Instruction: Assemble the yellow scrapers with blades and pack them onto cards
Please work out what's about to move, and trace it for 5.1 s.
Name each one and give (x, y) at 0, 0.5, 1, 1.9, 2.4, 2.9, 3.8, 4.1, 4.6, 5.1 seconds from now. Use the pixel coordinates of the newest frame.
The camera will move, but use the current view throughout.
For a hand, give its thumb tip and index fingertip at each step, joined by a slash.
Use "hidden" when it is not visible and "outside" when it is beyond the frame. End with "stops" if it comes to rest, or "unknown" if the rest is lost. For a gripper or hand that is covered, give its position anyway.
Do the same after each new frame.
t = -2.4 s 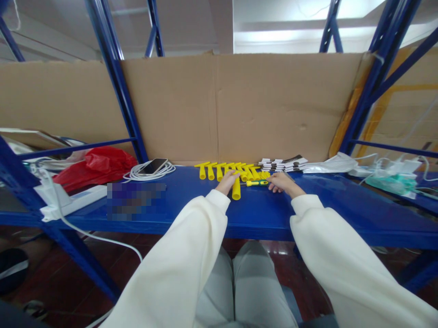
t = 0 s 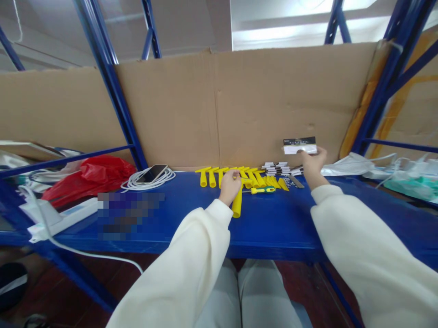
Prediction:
yellow scraper: (237, 196) (238, 198) (238, 200) (224, 182) (222, 177) (254, 204) (268, 201) (267, 201) (264, 202) (272, 203)
black and white packaging card: (300, 146) (269, 154) (263, 165) (259, 169) (245, 179) (246, 178) (254, 173) (254, 176) (249, 175) (250, 173)
left hand: (237, 178)/(241, 172) (238, 185)/(239, 183) (243, 188)/(239, 182) (218, 170)/(219, 172) (222, 170)/(223, 170) (240, 175)/(241, 172) (248, 178)/(246, 167) (247, 179)/(247, 169) (244, 177)/(241, 165) (245, 178)/(243, 166)
right hand: (297, 149)/(308, 146) (266, 154)/(275, 160) (260, 165)/(271, 168) (258, 169)/(267, 170) (255, 179)/(259, 179) (254, 180)/(262, 180) (261, 173)/(269, 168) (259, 176)/(262, 171) (249, 184)/(256, 177) (253, 187)/(247, 180)

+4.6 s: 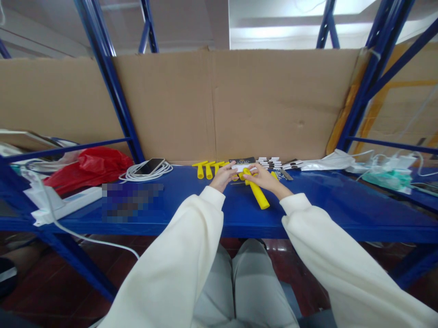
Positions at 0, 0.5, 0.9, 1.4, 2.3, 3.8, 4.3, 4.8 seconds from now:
yellow scraper: (255, 188) (262, 188) (313, 179) (340, 178) (350, 180) (357, 185) stops
black and white packaging card: (243, 166) (244, 164) (301, 159) (330, 171) (329, 170) (339, 173) stops
yellow scraper: (200, 169) (200, 169) (200, 169) (200, 169) (201, 168) (198, 169) (197, 159) (206, 164)
left hand: (239, 169)/(236, 159) (239, 170)/(238, 160) (231, 170)/(230, 164) (232, 171)/(233, 166) (219, 171)/(222, 166) (203, 167)/(203, 167) (204, 161)/(202, 159) (210, 163)/(206, 159)
right hand: (243, 175)/(249, 169) (246, 178)/(242, 172) (301, 169)/(294, 164) (336, 179)/(332, 180) (327, 170)/(323, 168) (270, 171)/(265, 172) (271, 172)/(266, 172) (283, 173)/(279, 172)

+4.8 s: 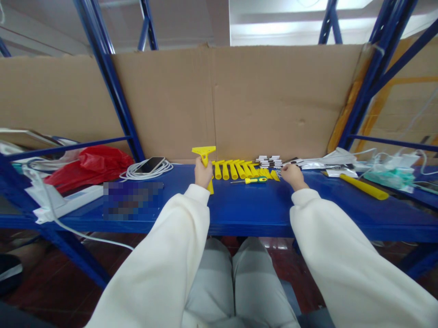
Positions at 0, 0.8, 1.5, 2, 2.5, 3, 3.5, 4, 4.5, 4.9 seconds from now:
yellow scraper: (205, 163) (206, 163) (207, 163) (210, 163) (240, 172) (237, 174) (237, 174) (238, 175) (238, 176) (232, 178)
metal scraper blade: hidden (287, 173) (287, 173) (269, 164) (248, 153) (244, 161) (245, 162) (247, 163) (248, 166) (247, 169)
left hand: (209, 162)/(206, 157) (210, 163)/(207, 157) (210, 163)/(207, 157) (213, 163)/(210, 156) (241, 175)/(242, 169) (239, 175)/(240, 168) (238, 175)/(240, 168) (240, 176)/(241, 169) (238, 177)/(241, 167) (233, 178)/(245, 169)
right hand: (283, 172)/(279, 171) (283, 170)/(293, 174) (282, 171)/(291, 173) unknown

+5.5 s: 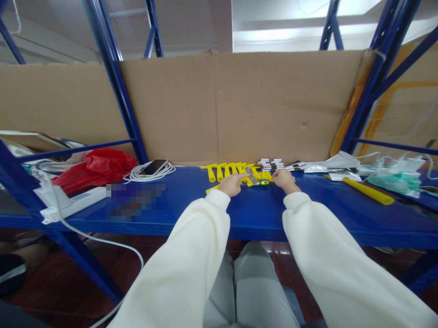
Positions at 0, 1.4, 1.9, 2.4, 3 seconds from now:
yellow clamp plate: (274, 177) (275, 177) (274, 177) (274, 177) (260, 163)

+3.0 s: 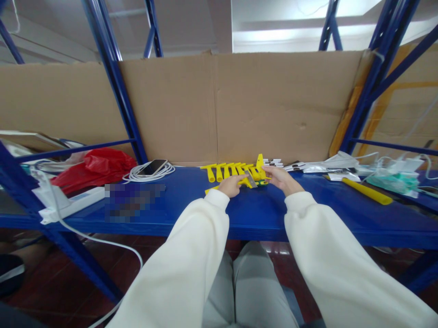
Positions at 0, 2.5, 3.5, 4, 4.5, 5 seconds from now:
yellow clamp plate: (260, 163) (252, 182) (258, 189) (259, 189) (258, 188) (254, 177)
right hand: (260, 168)/(259, 167) (280, 178)/(281, 180) (256, 178)/(257, 179) (257, 178)/(256, 180) (256, 177)/(256, 177) (251, 175)/(255, 174)

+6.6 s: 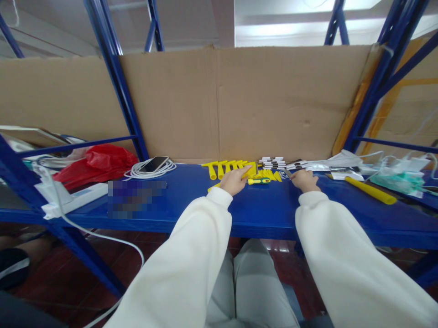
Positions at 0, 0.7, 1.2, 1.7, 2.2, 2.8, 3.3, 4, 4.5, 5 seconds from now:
yellow scraper: (239, 179) (239, 179) (239, 179) (242, 172) (236, 181) (236, 186) (236, 186) (234, 186) stops
yellow clamp plate: (250, 170) (251, 171) (251, 172) (251, 163) (242, 162) (242, 166) (244, 167) (242, 167) (234, 169) (233, 169)
green and yellow screwdriver: (257, 181) (257, 181) (257, 181) (257, 181) (257, 181) (257, 181) (257, 181) (257, 181) (257, 182) (266, 162)
left hand: (244, 176)/(251, 165) (245, 177)/(251, 165) (245, 179)/(251, 167) (251, 171)/(249, 171) (251, 171)/(246, 169) (250, 175)/(247, 173) (249, 175)/(249, 173) (247, 174)/(246, 172) (240, 175)/(239, 172) unknown
right hand: (289, 176)/(288, 178) (292, 177)/(290, 177) (288, 179)/(284, 174) (261, 162)/(259, 164) (251, 164)/(252, 167) (249, 168)/(252, 168) (251, 170)/(253, 165) (249, 168)/(253, 167) (263, 186)/(262, 180) (265, 155)/(272, 157)

